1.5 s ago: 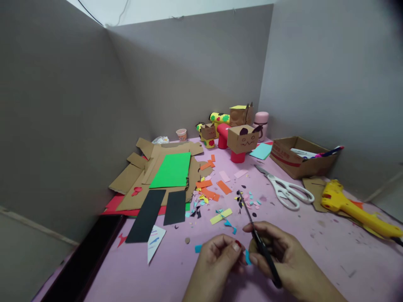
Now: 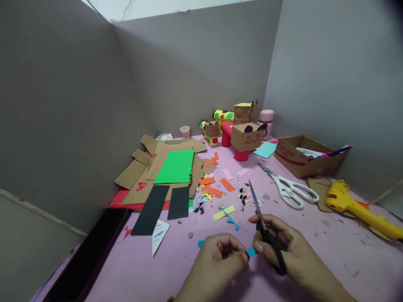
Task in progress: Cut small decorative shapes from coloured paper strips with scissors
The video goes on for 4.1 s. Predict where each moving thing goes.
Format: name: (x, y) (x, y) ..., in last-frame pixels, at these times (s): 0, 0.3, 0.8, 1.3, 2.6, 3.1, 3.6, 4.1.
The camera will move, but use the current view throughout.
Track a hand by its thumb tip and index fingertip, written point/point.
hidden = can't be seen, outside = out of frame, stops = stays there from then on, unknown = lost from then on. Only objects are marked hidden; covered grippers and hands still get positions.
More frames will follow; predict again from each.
black-handled scissors: (265, 230) (261, 234) (259, 236) hidden (262, 237) (264, 234) (265, 232) (308, 196)
small blue paper cutouts: (251, 253) (238, 233) (236, 230) (226, 224) (215, 289) (195, 297) (208, 288) (226, 264)
left hand: (248, 256)/(245, 259) (237, 238)/(235, 247) (237, 233)/(234, 244) (227, 225)/(225, 233) (211, 291)/(214, 292) outside/(201, 300) (205, 297)/(214, 288) (215, 266)/(224, 269)
right hand: (250, 244)/(248, 223) (245, 248)/(244, 229) (244, 254)/(242, 232) unknown

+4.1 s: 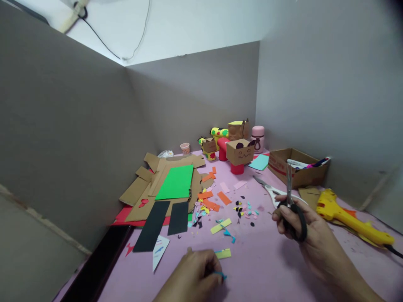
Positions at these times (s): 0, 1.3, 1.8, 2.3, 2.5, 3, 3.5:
black-handled scissors: (290, 206) (282, 210) (263, 225) (256, 231) (256, 231) (249, 244) (246, 244)
small blue paper cutouts: (222, 276) (260, 208) stops
blue paper strip: (205, 260) (205, 260) (212, 256) (229, 252) (213, 229) (209, 216) (219, 219)
yellow paper strip: (223, 253) (223, 253) (217, 259) (239, 253) (240, 254) (238, 268) (238, 271)
left hand: (213, 279)/(221, 283) (196, 201)/(196, 209) (201, 263)/(209, 264) (221, 263)/(229, 257) (204, 237)/(207, 241) (204, 221)/(205, 226) (213, 223)/(216, 228)
right hand: (276, 205)/(274, 200) (269, 211)/(269, 205) (252, 228)/(253, 219) (243, 243)/(245, 227) (245, 246)/(244, 225) (242, 261)/(236, 239) (241, 265)/(235, 244)

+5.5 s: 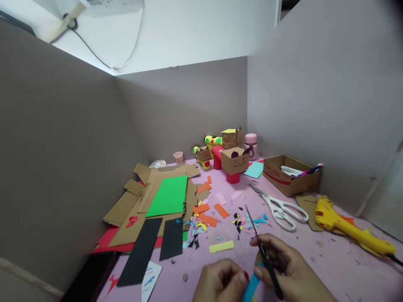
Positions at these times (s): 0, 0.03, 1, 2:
black-handled scissors: (263, 253) (263, 251) (267, 244) (264, 254)
blue paper strip: (253, 284) (254, 285) (251, 273) (252, 281)
left hand: (238, 265)/(239, 278) (238, 265)/(239, 278) (257, 279)/(245, 295) (249, 280)/(245, 279)
right hand: (253, 278)/(248, 251) (254, 278)/(248, 250) (255, 255)/(254, 234) (253, 270)/(253, 245)

